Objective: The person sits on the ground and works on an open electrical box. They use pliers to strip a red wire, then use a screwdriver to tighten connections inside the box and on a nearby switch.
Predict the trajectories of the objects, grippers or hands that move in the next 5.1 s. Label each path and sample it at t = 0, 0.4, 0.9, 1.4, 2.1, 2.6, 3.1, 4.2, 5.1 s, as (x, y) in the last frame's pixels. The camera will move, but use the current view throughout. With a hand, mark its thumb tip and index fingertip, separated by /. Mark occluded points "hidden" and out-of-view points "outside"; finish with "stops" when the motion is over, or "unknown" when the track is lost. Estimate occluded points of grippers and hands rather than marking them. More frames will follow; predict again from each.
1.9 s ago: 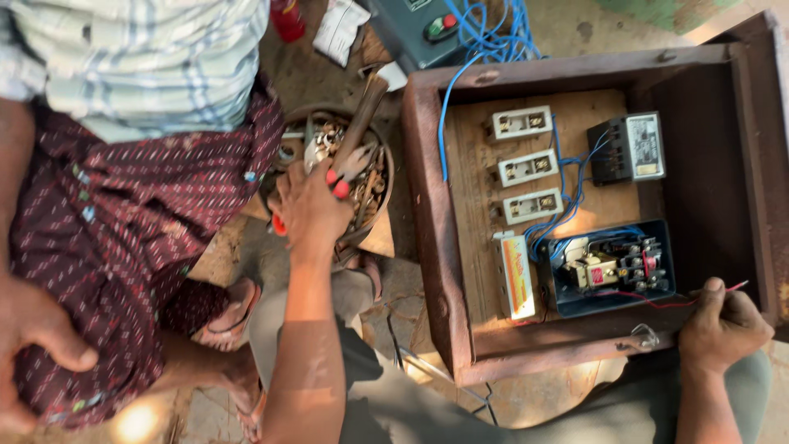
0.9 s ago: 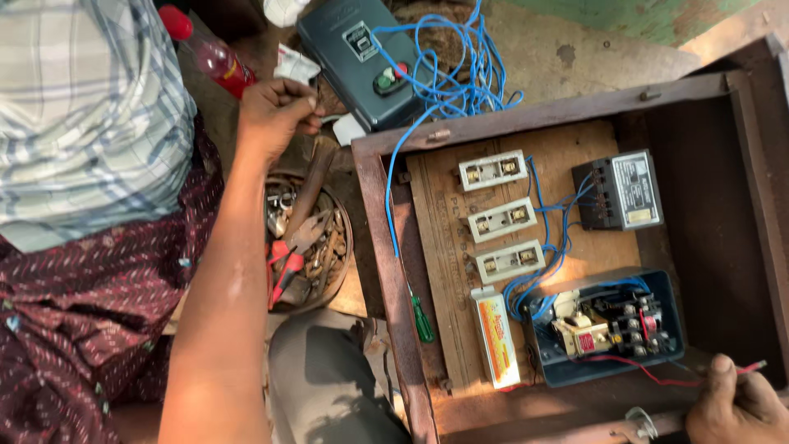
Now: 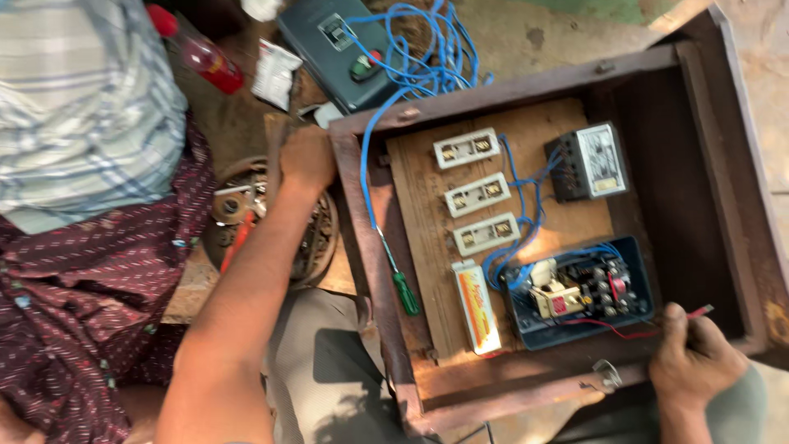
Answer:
green-handled screwdriver: (396, 274) (396, 274) (384, 250) (431, 314) outside outside outside outside outside
red wire: (639, 334) (647, 292) stops
left hand: (328, 142)/(323, 146) (318, 147)/(312, 148) (297, 129)/(291, 133) (244, 241)/(273, 249) outside outside outside (425, 321)/(445, 296) (431, 399)/(446, 407)
right hand: (674, 314)/(668, 337) (746, 330)/(733, 331) (398, 278)/(403, 276) (427, 340)/(434, 333) outside outside outside outside outside

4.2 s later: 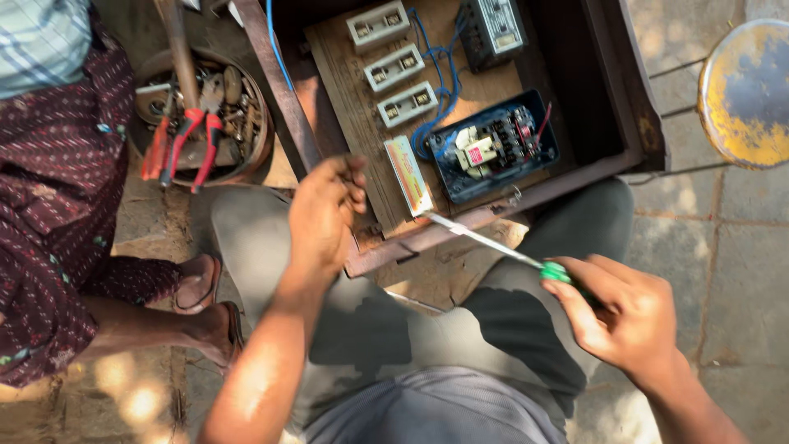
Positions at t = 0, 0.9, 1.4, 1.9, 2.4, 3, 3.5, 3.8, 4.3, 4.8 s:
green-handled screwdriver: (524, 259) (497, 307) (497, 310) (508, 236) (535, 213) (492, 215) (461, 218) (463, 215) (449, 217) (456, 217)
left hand: (351, 185)/(368, 162) (368, 256)/(384, 263) (387, 263)/(399, 269) (410, 176)/(408, 181) (419, 206)/(393, 158) (418, 194)/(397, 140) (425, 192)/(407, 140) (426, 190)/(409, 138) (429, 188)/(413, 136) (437, 185)/(423, 133)
right hand: (555, 280)/(557, 266) (525, 329)/(529, 303) (523, 332)/(527, 299) (530, 256)/(528, 236) (557, 229)/(557, 209) (508, 231)/(526, 211) (484, 230)/(487, 222) (481, 226)/(481, 217) (468, 251)/(478, 229) (480, 240)/(488, 231)

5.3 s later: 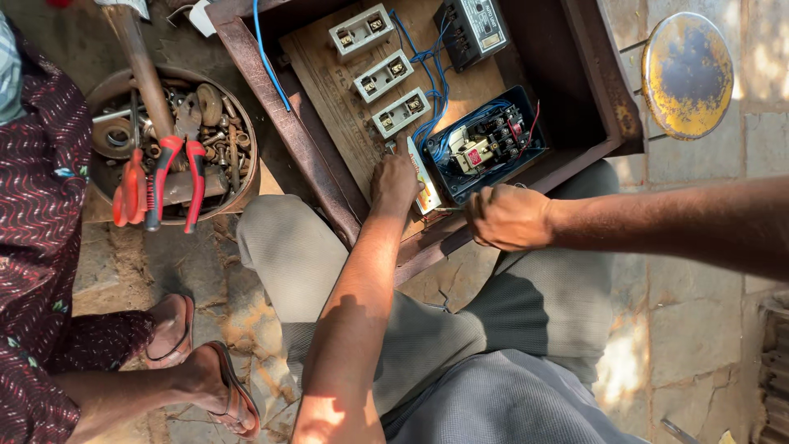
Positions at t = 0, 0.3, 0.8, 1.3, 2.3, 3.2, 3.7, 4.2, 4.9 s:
left hand: (420, 184)/(400, 134) (418, 186)/(400, 139) (420, 187)/(397, 136) (417, 188)/(390, 141) stops
right hand: (478, 230)/(486, 204) (467, 225)/(489, 201) (473, 233)/(474, 216) (472, 230)/(465, 203) (466, 228)/(474, 223) (481, 238)/(489, 231) (473, 231)/(477, 211) (472, 228)/(485, 223) (464, 219)/(481, 220)

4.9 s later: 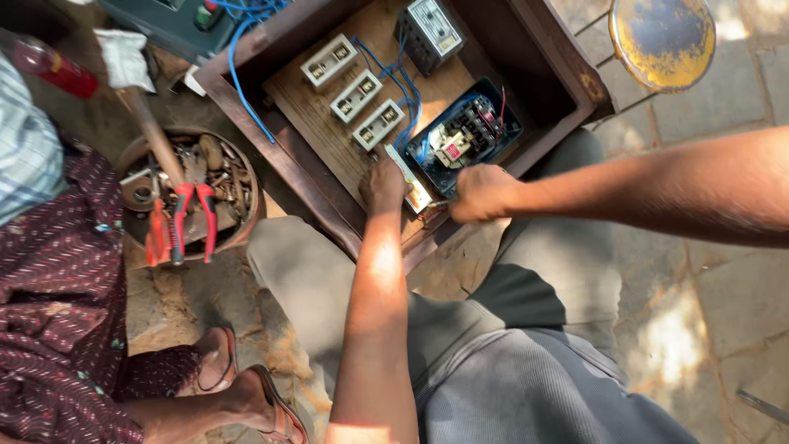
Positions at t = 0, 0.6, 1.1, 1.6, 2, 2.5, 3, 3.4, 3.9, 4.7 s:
right hand: (464, 210)/(480, 208) (468, 211)/(479, 192) (456, 215)/(467, 200) (443, 213)/(443, 207) (467, 227)/(460, 198) (470, 211)/(471, 184) (463, 203)/(465, 185) (444, 205)/(464, 205) (452, 204)/(468, 201) (458, 208)/(467, 192)

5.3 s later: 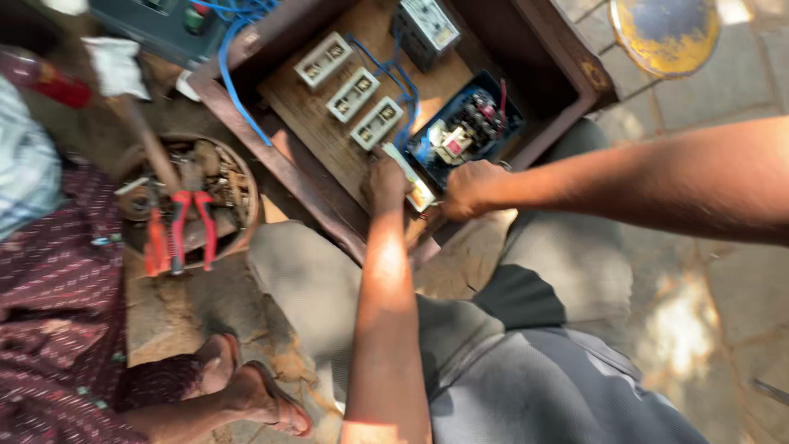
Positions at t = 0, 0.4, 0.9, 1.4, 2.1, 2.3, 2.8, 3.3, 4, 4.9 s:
green-handled screwdriver: (439, 203) (433, 206) (438, 200) (440, 199) (432, 203) (436, 200) (511, 196) (504, 264) (503, 281) (498, 270)
left hand: (420, 186)/(377, 147) (414, 189)/(371, 149) (413, 187)/(372, 147) (415, 185)/(377, 150) (406, 188)/(375, 166) (409, 183)/(373, 154) (367, 184)/(343, 162) (409, 258)/(413, 249) (411, 263)/(418, 261) (400, 259)/(415, 261)
right hand: (455, 205)/(471, 199) (446, 210)/(467, 204) (456, 208)/(463, 203) (465, 209)/(466, 190) (446, 195)/(461, 182) (444, 189)/(453, 184) (540, 210)/(548, 229) (528, 271)/(528, 276) (527, 289)/(530, 283) (522, 278)/(525, 272)

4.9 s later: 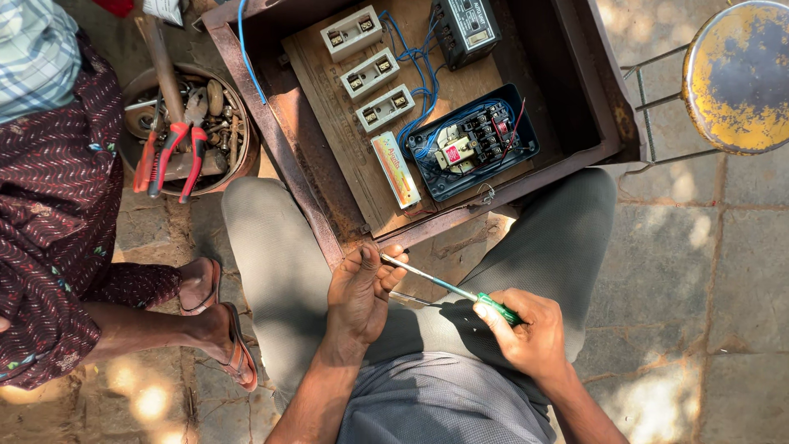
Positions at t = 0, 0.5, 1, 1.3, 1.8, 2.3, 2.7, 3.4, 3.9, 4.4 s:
green-handled screwdriver: (461, 292) (467, 288) (459, 192) (439, 148) (429, 130) (422, 126) (420, 122) (410, 136) (416, 133) (422, 130)
left hand: (367, 250)/(383, 256) (383, 247)/(394, 250) (404, 156)/(401, 164) (406, 185)/(392, 155) (403, 191)/(373, 160) (412, 210)/(381, 159) (427, 216)/(402, 201) (427, 218)/(398, 176) (438, 216)/(432, 205) (436, 213)/(426, 199)
right hand: (480, 308)/(486, 303) (487, 303)/(495, 300) (464, 206)/(487, 211) (450, 158)/(471, 159) (440, 140)/(464, 134) (427, 134)/(453, 127) (425, 132)/(454, 128) (430, 150)/(447, 128) (406, 135)/(417, 129) (448, 132)/(451, 121)

